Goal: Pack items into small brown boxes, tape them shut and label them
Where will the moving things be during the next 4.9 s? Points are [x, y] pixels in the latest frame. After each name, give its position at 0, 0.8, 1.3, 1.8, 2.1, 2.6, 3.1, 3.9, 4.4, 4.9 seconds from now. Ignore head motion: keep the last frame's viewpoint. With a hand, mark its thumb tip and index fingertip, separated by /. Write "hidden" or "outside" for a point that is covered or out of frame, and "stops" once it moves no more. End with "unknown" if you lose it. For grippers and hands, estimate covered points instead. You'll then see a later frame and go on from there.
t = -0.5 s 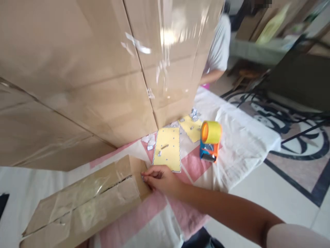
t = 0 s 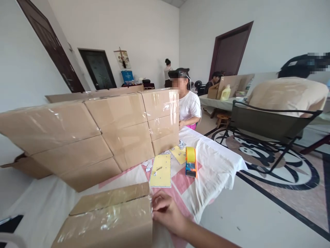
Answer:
small brown cardboard box: [109, 219] [246, 242] [266, 188] [216, 149] [203, 141] [186, 127] stops
right hand: [148, 216]/[150, 215] [261, 237]/[248, 230] [273, 208]/[269, 208] [233, 174]/[235, 173] [219, 160]/[221, 157] [198, 142]/[201, 136] [166, 135]/[168, 131] [10, 218]/[3, 221] [32, 223]/[36, 218] [33, 220]/[37, 208]

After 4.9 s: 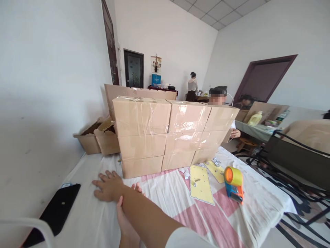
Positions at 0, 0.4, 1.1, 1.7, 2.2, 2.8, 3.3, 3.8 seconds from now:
small brown cardboard box: [90, 141] [90, 141] [90, 141] [98, 136] [98, 136] [100, 134] [104, 138] [84, 151]
left hand: [124, 193]/[134, 185] [88, 186]/[77, 187] [103, 147]/[101, 143] [103, 149]/[105, 146] [96, 150]/[85, 146] [81, 138]/[84, 137] [92, 145]/[86, 145] [60, 166]/[64, 165]
right hand: [92, 193]/[93, 182] [92, 193]/[93, 181] [98, 186]/[95, 181] [105, 148]/[105, 143] [98, 150]/[105, 142] [102, 148]/[109, 140] [104, 147]/[107, 147] [99, 150]/[99, 154]

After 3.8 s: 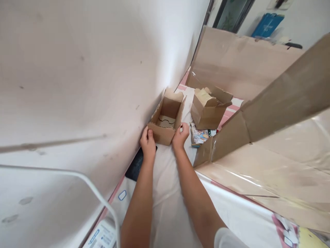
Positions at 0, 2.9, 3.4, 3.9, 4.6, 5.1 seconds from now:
small brown cardboard box: [167, 119] hidden hidden outside hidden hidden
right hand: [179, 125]/[177, 129] outside unknown

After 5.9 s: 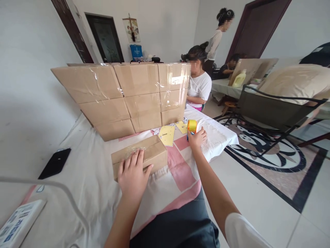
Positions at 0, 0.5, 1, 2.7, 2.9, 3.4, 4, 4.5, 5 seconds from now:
small brown cardboard box: [140, 158] [141, 158] [120, 155] [126, 151] stops
orange and blue tape dispenser with yellow roll: [192, 129] [190, 131] [185, 134] [162, 141] [166, 139] [165, 142] [167, 140] [167, 141] [163, 144]
left hand: [148, 162]/[142, 150] [149, 162]/[143, 150] [127, 155]/[120, 145] [161, 160]/[164, 166] [158, 173]/[161, 180] [157, 170]/[158, 179] [162, 174]/[160, 180] [159, 166]/[156, 163] [159, 166]/[158, 169]
right hand: [188, 131]/[198, 129] [189, 133]/[191, 132] [182, 131]/[183, 132] [174, 130]/[160, 138] [178, 127]/[164, 132] [176, 128]/[162, 133] [177, 126]/[166, 131] [176, 124]/[166, 134] [169, 126]/[164, 137]

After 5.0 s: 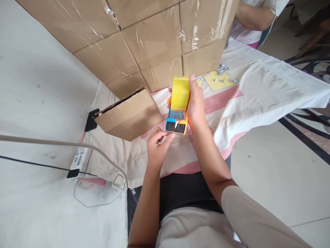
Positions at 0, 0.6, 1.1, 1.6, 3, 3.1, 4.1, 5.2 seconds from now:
orange and blue tape dispenser with yellow roll: [178, 105] [175, 109] [173, 113] [171, 114] [168, 116] [168, 116] [199, 97] [206, 96]
strip of clear tape: hidden hidden hidden hidden hidden hidden [173, 142] [147, 126]
left hand: [174, 133]/[173, 137] [172, 136]/[167, 145] [170, 135]/[164, 145] [173, 138]/[167, 144] [170, 139]/[167, 146] [169, 140]/[168, 144] [169, 137]/[168, 139] [125, 133]/[127, 132]
right hand: [190, 71]/[182, 95] [183, 73]/[168, 92] [180, 81]/[167, 93] [179, 80]/[167, 96] [172, 82]/[160, 100] [173, 81]/[159, 99] [213, 68]/[204, 86] [168, 119]/[167, 127]

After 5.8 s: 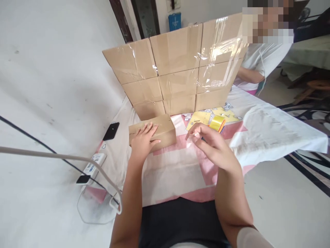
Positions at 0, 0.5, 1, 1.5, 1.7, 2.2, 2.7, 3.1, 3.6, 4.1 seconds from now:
small brown cardboard box: [153, 134] [163, 147] [162, 152] [163, 152] [163, 152] [163, 151] [163, 151] [164, 151] [164, 153] [165, 155]
strip of clear tape: [190, 140] [187, 139] [185, 142] [180, 139] [175, 137] [171, 142] [170, 141] [169, 139] stops
left hand: [157, 140]/[156, 127] [168, 154]/[170, 140] [169, 159]/[171, 145] [170, 159]/[171, 144] [171, 159]/[171, 144] [171, 160]/[169, 147] [170, 159]/[173, 153] stops
right hand: [191, 139]/[197, 143] [185, 135]/[191, 131] [179, 137]/[188, 129] [174, 136]/[181, 128] [171, 138]/[176, 129] [172, 144]/[173, 134] [171, 143]/[171, 135] [170, 131]/[174, 132] [168, 134]/[174, 132] [165, 135]/[174, 133]

